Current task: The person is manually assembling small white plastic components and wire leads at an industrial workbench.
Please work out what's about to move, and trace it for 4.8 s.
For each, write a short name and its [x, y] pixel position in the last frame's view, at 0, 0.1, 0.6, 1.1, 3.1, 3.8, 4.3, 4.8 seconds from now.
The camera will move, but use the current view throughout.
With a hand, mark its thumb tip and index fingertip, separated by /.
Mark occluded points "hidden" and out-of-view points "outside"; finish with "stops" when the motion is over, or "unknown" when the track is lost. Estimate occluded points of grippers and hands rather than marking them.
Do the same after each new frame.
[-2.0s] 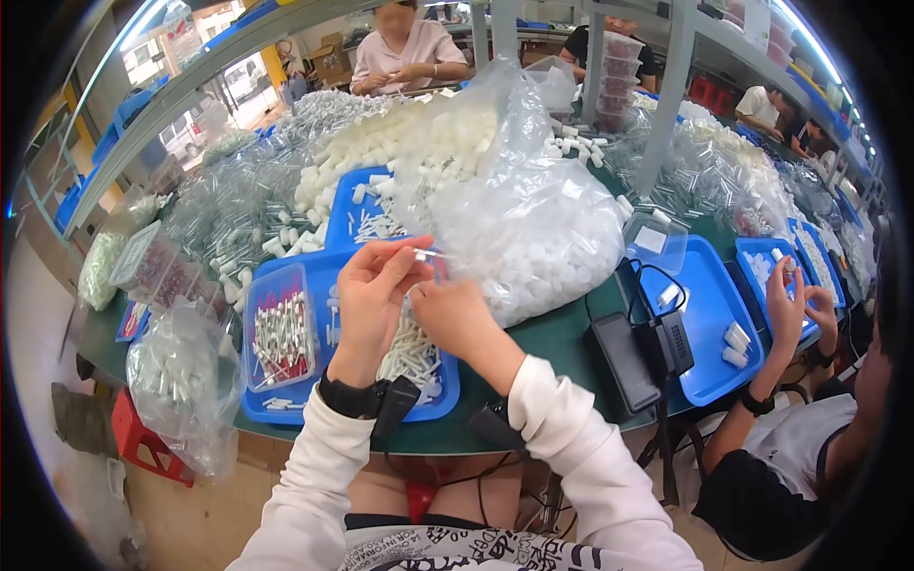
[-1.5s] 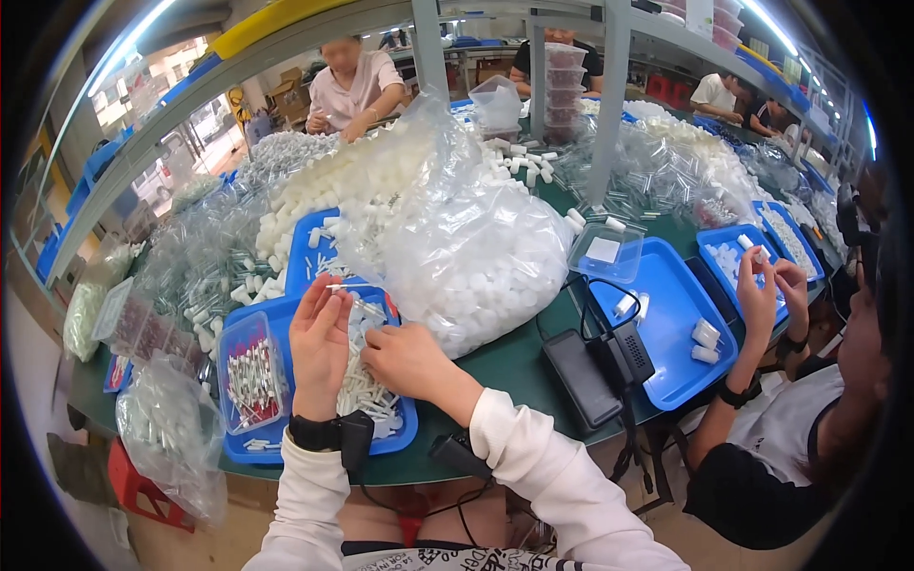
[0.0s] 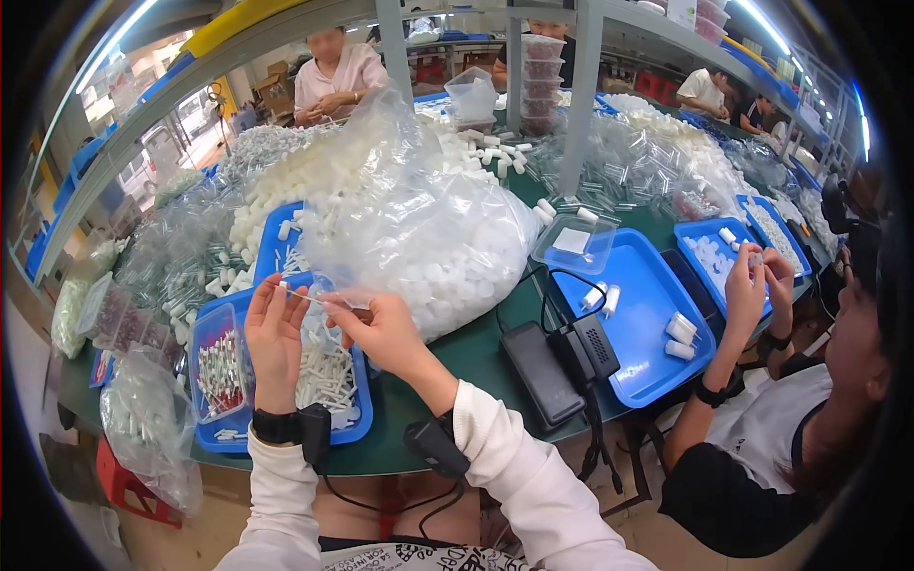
red-wired lead with white plug: [297, 294] [298, 295] [319, 292] [319, 301] hidden hidden hidden hidden
left hand: [276, 291]/[276, 274] [277, 292]/[277, 275] [305, 299]/[305, 285] [307, 305]/[310, 291] [114, 470]/[107, 422] [132, 411]/[133, 377] [180, 377]/[188, 367] [190, 356]/[205, 347]
right hand: [329, 312]/[321, 304] [329, 313]/[320, 304] [335, 306]/[332, 292] [338, 304]/[335, 293] [331, 295]/[340, 289] [216, 361]/[234, 353] [218, 351]/[236, 352] [233, 361]/[244, 366]

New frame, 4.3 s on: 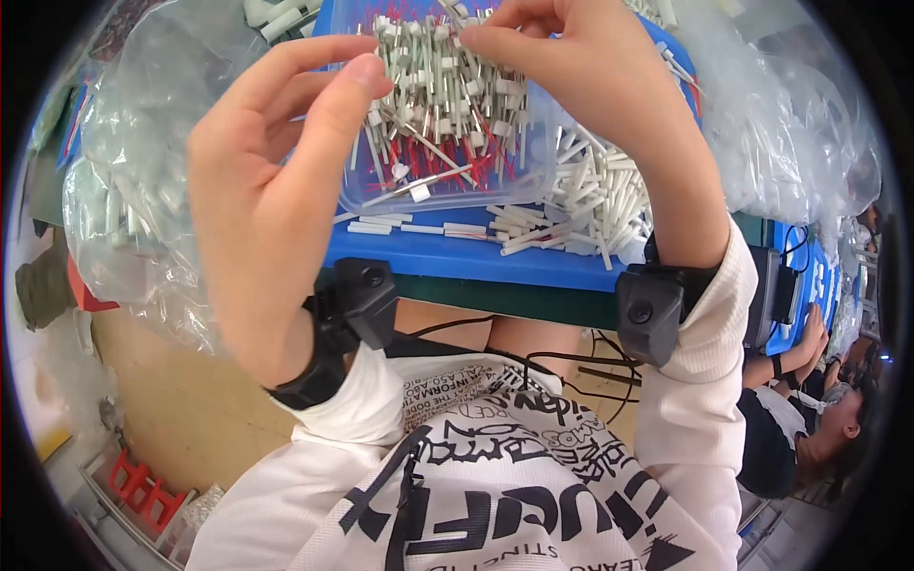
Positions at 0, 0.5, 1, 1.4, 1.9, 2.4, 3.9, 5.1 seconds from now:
red-wired lead with white plug: [457, 14] [650, 89] [660, 78] [627, 60] [648, 89] [644, 132] [687, 81] [681, 85]
small white sleeve tube: hidden hidden [622, 164] [699, 122] [684, 128] [684, 148] [701, 110] hidden
left hand: [361, 68]/[369, 49] [693, 81]/[686, 73] [656, 80]/[640, 67] [628, 61]/[624, 56] [648, 90]/[645, 77] [626, 117]/[635, 104] [642, 77]/[643, 43] outside
right hand: [479, 38]/[501, 56] [672, 130]/[650, 135] [630, 174]/[637, 160] [695, 151]/[659, 113] [710, 135]/[674, 123] [673, 156]/[668, 129] [692, 129]/[696, 123] [677, 147]/[674, 127]

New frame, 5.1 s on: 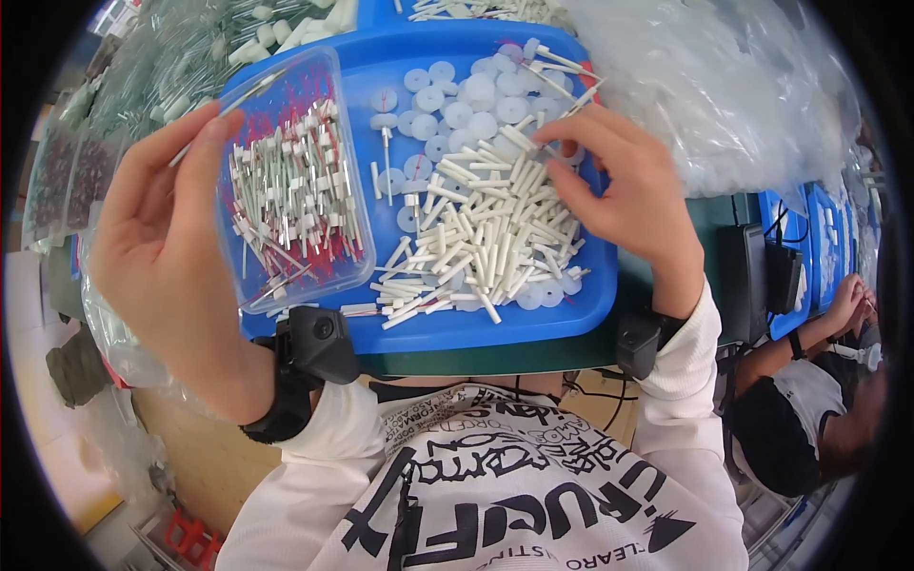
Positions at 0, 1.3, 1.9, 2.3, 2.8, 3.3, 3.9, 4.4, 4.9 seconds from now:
red-wired lead with white plug: [228, 107] [520, 128] [542, 185] [587, 131] [508, 180] [543, 141] [524, 105] [531, 111] [547, 107]
left hand: [210, 126]/[212, 108] [491, 44]/[484, 89] [524, 39]/[558, 94] [575, 141]/[584, 155] [567, 182]/[542, 168] [515, 177]/[535, 108] [503, 112]/[504, 77] [507, 118]/[496, 88] [516, 110]/[508, 86]
right hand: [568, 155]/[552, 135] [564, 198]/[564, 165] [633, 101]/[591, 55] [603, 141]/[591, 116] [605, 179]/[591, 161] [584, 157]/[563, 134] [551, 128]/[549, 109] [563, 133]/[561, 115] [577, 123]/[580, 109]

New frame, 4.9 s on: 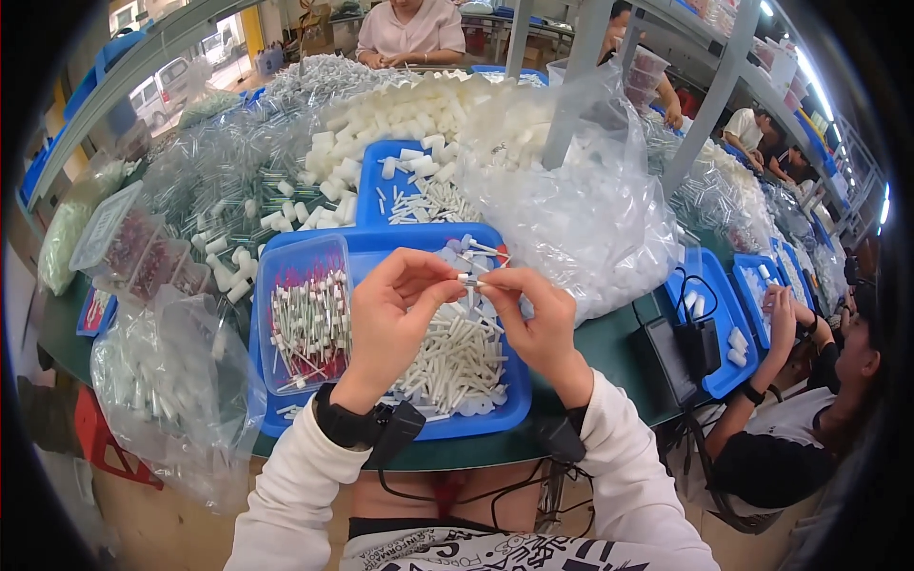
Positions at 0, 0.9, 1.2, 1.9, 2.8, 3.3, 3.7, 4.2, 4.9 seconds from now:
red-wired lead with white plug: [468, 281] [463, 291] [467, 296] [460, 299] [464, 287] [485, 258] hidden hidden hidden
red-wired lead with white plug: hidden hidden hidden hidden hidden hidden hidden [255, 321] [373, 244]
left hand: [451, 285]/[445, 272] [450, 293]/[447, 287] [453, 298]/[449, 292] [439, 299]/[437, 294] [444, 291]/[437, 289] [410, 313]/[404, 272] [302, 339]/[295, 328] [256, 323]/[249, 319] [360, 254]/[356, 222]
right hand: [488, 287]/[488, 279] [480, 301]/[481, 289] [477, 307]/[479, 290] [476, 306]/[476, 298] [490, 292]/[485, 281] [486, 281]/[486, 272] [475, 267]/[475, 252] [458, 309]/[462, 296] [457, 333]/[456, 325]

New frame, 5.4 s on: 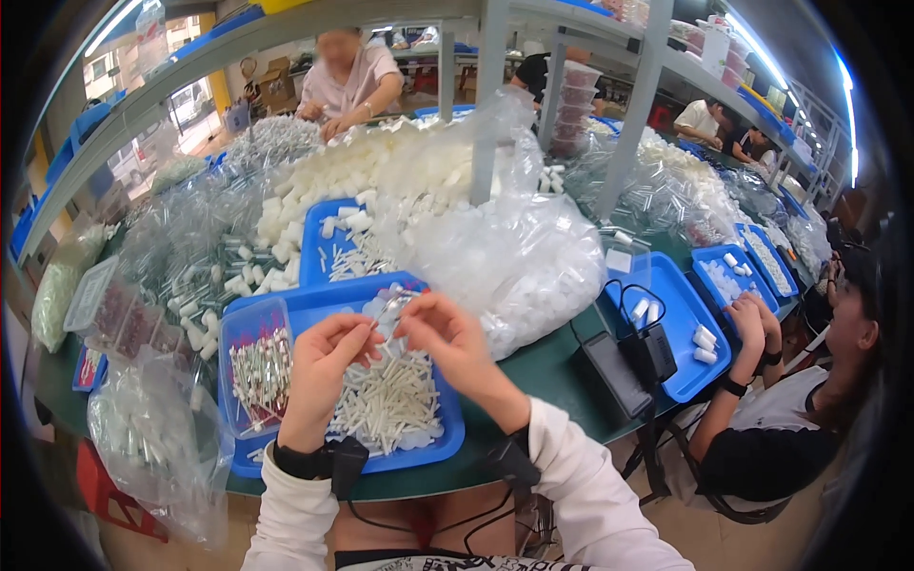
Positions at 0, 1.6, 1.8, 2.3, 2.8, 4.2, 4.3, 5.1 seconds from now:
red-wired lead with white plug: [374, 328] [345, 332] [345, 331] [356, 328] [367, 333] [390, 332] stops
left hand: [362, 327]/[372, 322] [364, 334]/[364, 327] [360, 332]/[361, 327] [334, 315]/[354, 319] [362, 338]/[365, 328] [390, 342]/[395, 329] [390, 342]/[397, 329] [386, 342]/[388, 323]
right hand: [408, 323]/[404, 315] [392, 336]/[388, 328] [385, 338]/[380, 328] [383, 332]/[379, 325] [390, 344]/[387, 335] [410, 334]/[408, 326] stops

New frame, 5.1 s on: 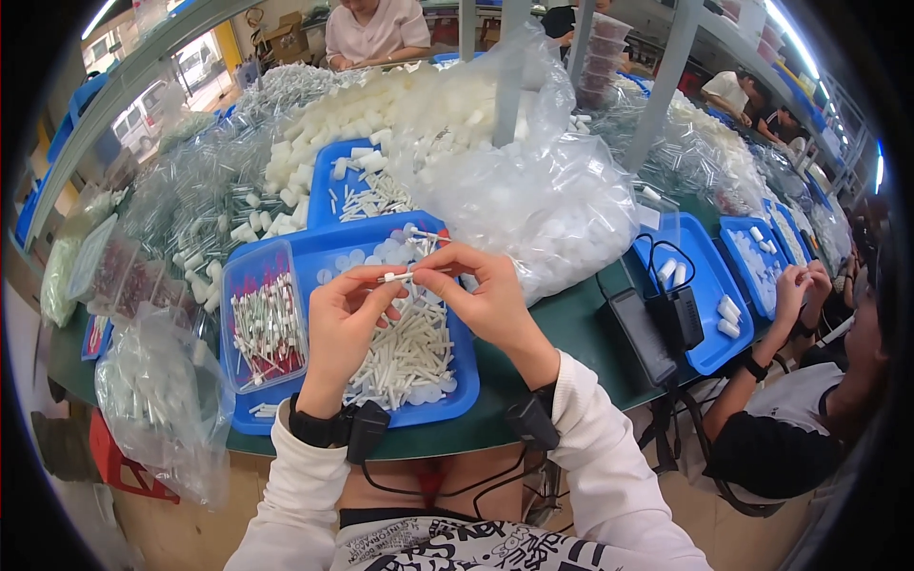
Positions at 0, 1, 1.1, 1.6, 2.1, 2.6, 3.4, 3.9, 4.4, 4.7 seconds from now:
red-wired lead with white plug: hidden hidden hidden hidden hidden hidden [310, 271] [392, 247] stops
right hand: [422, 278]/[420, 272] [423, 279]/[427, 273] [424, 279]/[429, 274] [426, 276]/[430, 272] [430, 273]/[431, 269] [423, 290]/[419, 282] [402, 356]/[397, 341] [415, 308]/[426, 303] [431, 263]/[432, 262] [435, 252]/[418, 243]

